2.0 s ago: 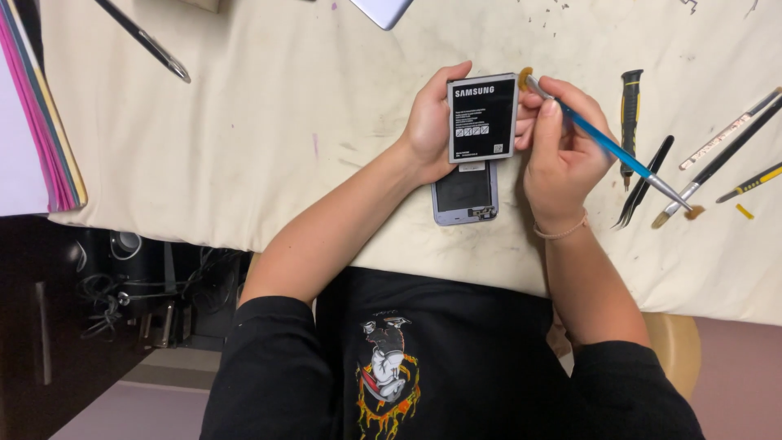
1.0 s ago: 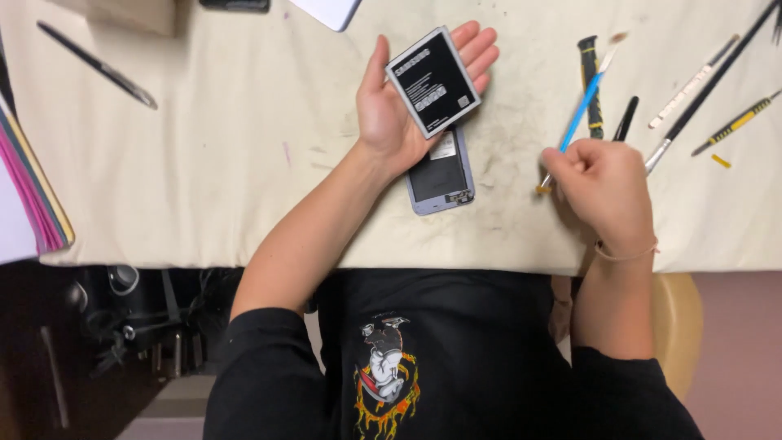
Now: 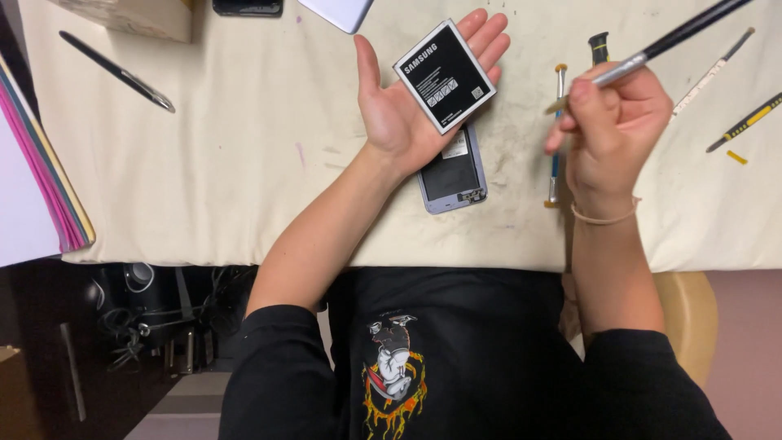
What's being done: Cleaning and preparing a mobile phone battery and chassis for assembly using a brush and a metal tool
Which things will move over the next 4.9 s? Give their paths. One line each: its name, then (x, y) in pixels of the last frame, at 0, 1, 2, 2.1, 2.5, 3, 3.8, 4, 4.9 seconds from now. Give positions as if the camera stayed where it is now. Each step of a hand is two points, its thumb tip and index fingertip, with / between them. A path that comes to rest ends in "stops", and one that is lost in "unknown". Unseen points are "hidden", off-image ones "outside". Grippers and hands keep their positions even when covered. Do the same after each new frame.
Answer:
Samsung phone battery: (444, 76) (423, 65) (420, 65) (420, 66) (415, 69) (413, 74) stops
long black paintbrush: (672, 40) (566, 180) (538, 198) (543, 197) (544, 188) (520, 193) (519, 183) (506, 193) (494, 192)
left hand: (355, 34)/(480, 16) (357, 32)/(449, 7) (349, 28)/(452, 3) (346, 29)/(449, 3) (336, 31)/(445, 6) (337, 34)/(441, 16) (334, 34)/(437, 16) (344, 31)/(440, 22) (344, 31)/(436, 23)
right hand: (579, 77)/(578, 87) (486, 110)/(493, 111) (466, 127)/(470, 134) (462, 132)/(464, 136) (472, 118)/(474, 113) (470, 135)/(463, 118) (467, 129)/(459, 112) (455, 143)/(446, 123) (454, 137)/(446, 116)

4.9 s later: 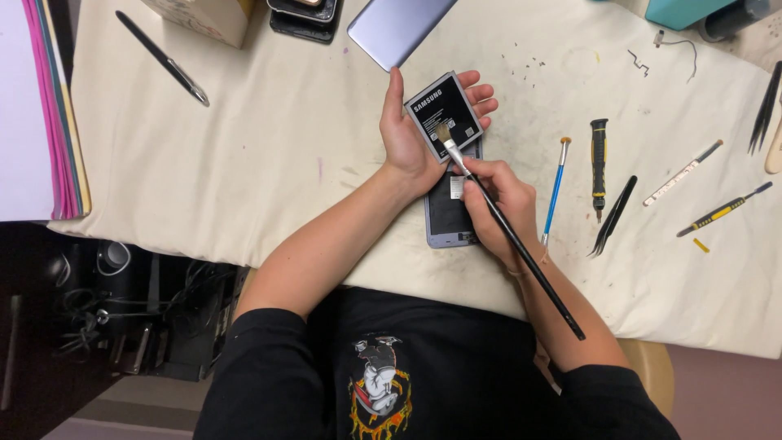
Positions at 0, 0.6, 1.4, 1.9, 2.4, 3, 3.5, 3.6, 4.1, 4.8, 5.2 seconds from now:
Samsung phone battery: (444, 116) (444, 117) (447, 117) (451, 117) (451, 120) (459, 125) (464, 132) (464, 133) (466, 133) (463, 138) (466, 140)
long black paintbrush: (511, 235) (514, 236) (525, 220) (512, 234) (523, 221) (522, 219) (506, 231) (519, 218) (505, 233) (512, 238) (556, 236)
left hand: (394, 68)/(477, 79) (395, 69)/(479, 79) (393, 70)/(483, 81) (419, 76)/(485, 82) (422, 77)/(485, 82) (432, 82)/(496, 92) (431, 85)/(499, 108) (429, 84)/(499, 106) (436, 91)/(505, 101) (427, 88)/(496, 109) (441, 80)/(506, 122)
right hand: (473, 179)/(469, 160) (466, 187)/(460, 167) (486, 168)/(486, 151) (469, 184)/(465, 163) (486, 168)/(488, 149) (490, 167)/(490, 148) (472, 182)/(472, 165) (488, 170)/(490, 152) (468, 183)/(467, 163) (470, 187)/(468, 167) (491, 183)/(486, 170)

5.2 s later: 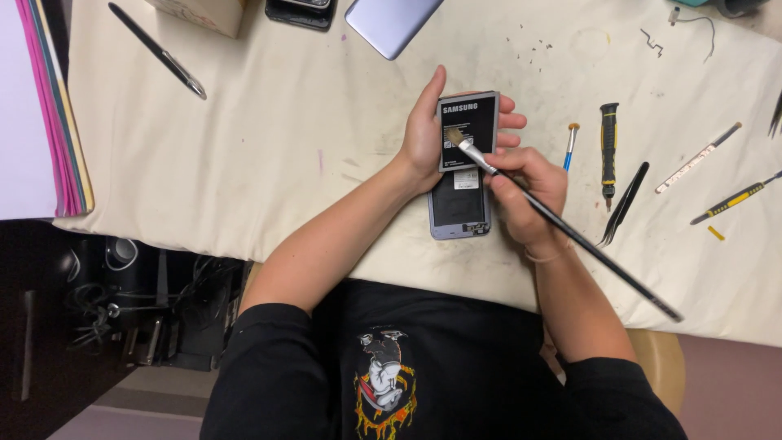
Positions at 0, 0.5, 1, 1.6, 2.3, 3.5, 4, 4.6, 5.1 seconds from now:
Samsung phone battery: (469, 130) (472, 142) (468, 127) (459, 116) (443, 128) (497, 114) (500, 146) (497, 149) (498, 142)
long black paintbrush: (563, 227) (618, 215) (620, 206) (637, 194) (558, 104) stops
small clear pink-handled brush: (698, 158) (698, 158) (698, 158) (698, 158) (698, 158) (617, 155) (586, 180) (574, 182) (569, 183)
left hand: (443, 67)/(511, 110) (467, 71)/(517, 137) (440, 57)/(511, 110) (475, 66)/(466, 91) (424, 63)/(462, 101) (499, 147)/(531, 74) (490, 176)/(552, 107) (478, 153)/(540, 114) (493, 129)/(536, 112)
right hand: (496, 174)/(491, 160) (557, 153)/(549, 143) (519, 193)/(505, 191) (599, 121)/(606, 104) (538, 147)/(565, 182) (609, 126)/(585, 105) (554, 150)/(559, 141) (551, 151)/(553, 148) (544, 150)/(550, 148)

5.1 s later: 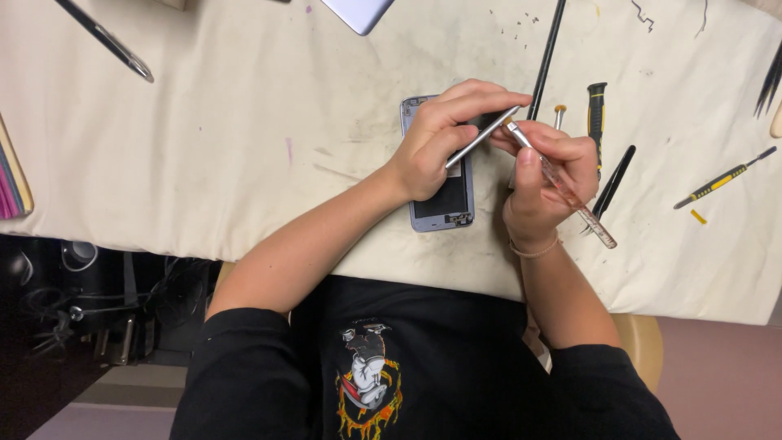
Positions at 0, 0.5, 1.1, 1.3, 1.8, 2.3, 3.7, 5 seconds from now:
small clear pink-handled brush: (560, 185) (556, 186) (515, 218) (507, 222) (503, 222) (504, 225) (565, 187) (544, 200)
left hand: (476, 123)/(524, 102) (476, 127)/(522, 100) (470, 130)/(518, 96) (470, 129)/(519, 96) (466, 124)/(517, 90) (469, 125)/(518, 93) (475, 139)/(523, 110) (473, 135)/(520, 107)
right hand: (532, 145)/(539, 142) (521, 151)/(527, 152) (473, 181)/(478, 175) (467, 184)/(473, 178) (462, 184)/(466, 176) (463, 188)/(467, 179) (537, 141)/(539, 139) (513, 156)/(515, 152)

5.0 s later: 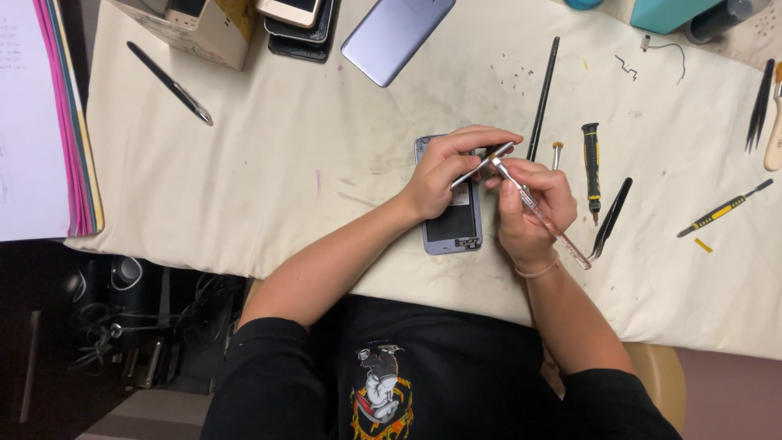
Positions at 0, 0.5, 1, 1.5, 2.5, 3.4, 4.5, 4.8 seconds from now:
Samsung phone battery: (481, 165) (481, 162) (481, 160) (481, 160) (478, 165) (478, 161) (480, 147) (474, 144)
small clear pink-handled brush: (540, 213) (526, 222) (500, 237) (499, 234) (541, 205) (505, 227) (500, 212) (565, 220)
left hand: (476, 159)/(515, 135) (477, 153)/(515, 135) (478, 152)/(515, 132) (479, 152)/(514, 133) (479, 157)/(516, 135) (477, 154)/(513, 135) (467, 129)/(519, 119) (491, 176)/(510, 117)
right hand: (510, 175)/(513, 173) (491, 189)/(493, 185) (459, 208)/(462, 201) (463, 206)/(466, 197) (518, 165)/(521, 161) (476, 193)/(484, 188) (470, 186)/(465, 184) (560, 202)/(545, 155)

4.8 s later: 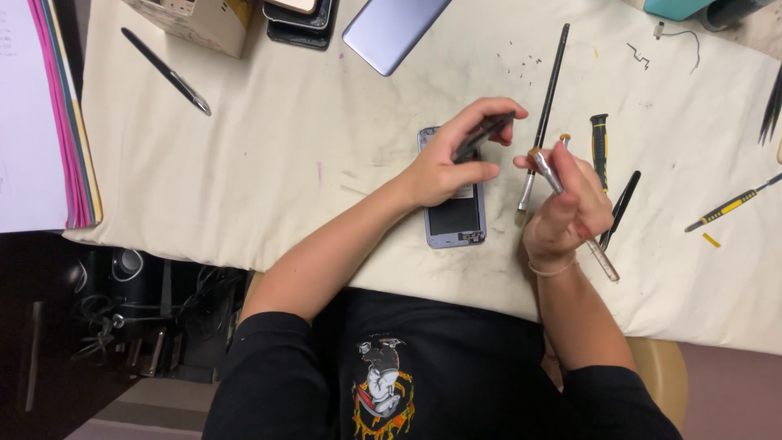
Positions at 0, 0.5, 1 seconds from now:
Samsung phone battery: (483, 137) (496, 160) (497, 156)
left hand: (500, 170)/(521, 109) (487, 188)/(542, 136) (492, 173)/(537, 136)
right hand: (572, 198)/(556, 148) (541, 161)/(540, 147) (531, 164)/(527, 154)

